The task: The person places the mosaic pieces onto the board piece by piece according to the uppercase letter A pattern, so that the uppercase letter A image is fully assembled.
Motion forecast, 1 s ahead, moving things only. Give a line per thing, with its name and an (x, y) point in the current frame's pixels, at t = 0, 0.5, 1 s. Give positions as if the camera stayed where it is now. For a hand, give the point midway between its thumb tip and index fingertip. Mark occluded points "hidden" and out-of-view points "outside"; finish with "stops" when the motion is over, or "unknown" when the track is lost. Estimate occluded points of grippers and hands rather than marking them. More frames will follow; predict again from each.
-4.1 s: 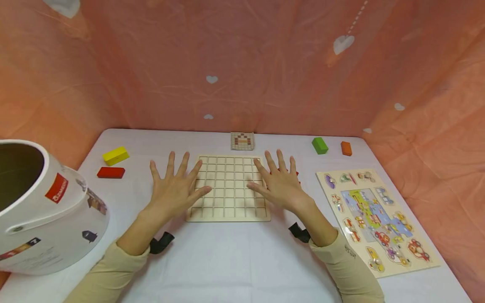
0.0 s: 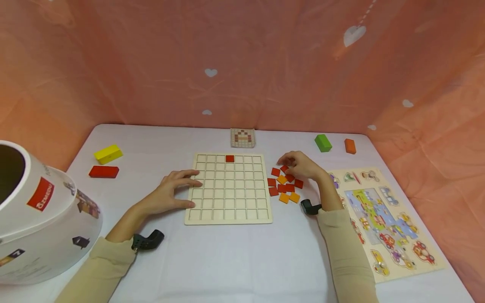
red square mosaic tile: hidden (286, 168) (262, 158)

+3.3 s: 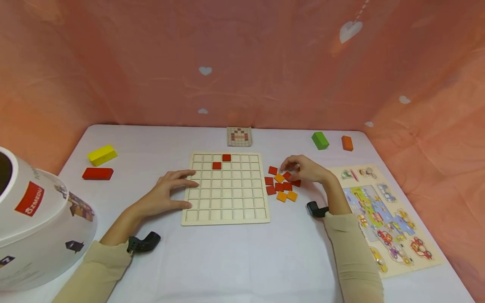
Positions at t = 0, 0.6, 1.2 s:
red square mosaic tile: hidden (287, 175) (260, 160)

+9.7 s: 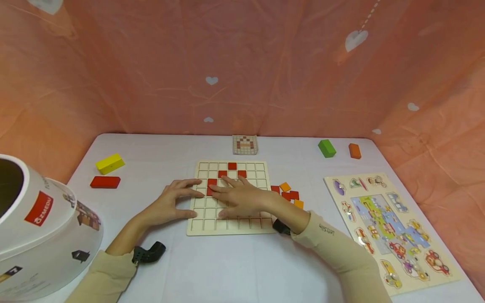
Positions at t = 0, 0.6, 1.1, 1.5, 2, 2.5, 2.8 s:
red square mosaic tile: (294, 195) (294, 195) (294, 195) (294, 195) (294, 194) (294, 190) (265, 188)
right hand: (211, 204) (216, 212) (246, 193) (289, 191) (291, 194) (288, 192) (264, 187)

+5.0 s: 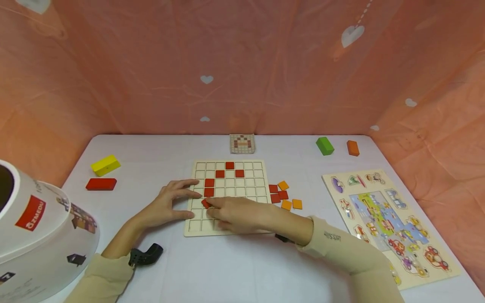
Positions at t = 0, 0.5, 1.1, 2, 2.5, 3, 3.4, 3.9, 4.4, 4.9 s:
right hand: (209, 220) (204, 228) (205, 227) (207, 225) (206, 230) (204, 232) (205, 230) (208, 231) (250, 194) (268, 187)

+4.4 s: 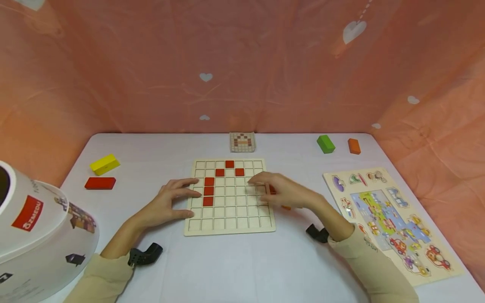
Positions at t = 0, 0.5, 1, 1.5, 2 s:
red square mosaic tile: (273, 187) (273, 187) (273, 187) (269, 186) (250, 180)
right hand: (250, 193) (268, 186) (268, 185) (262, 183) (246, 178)

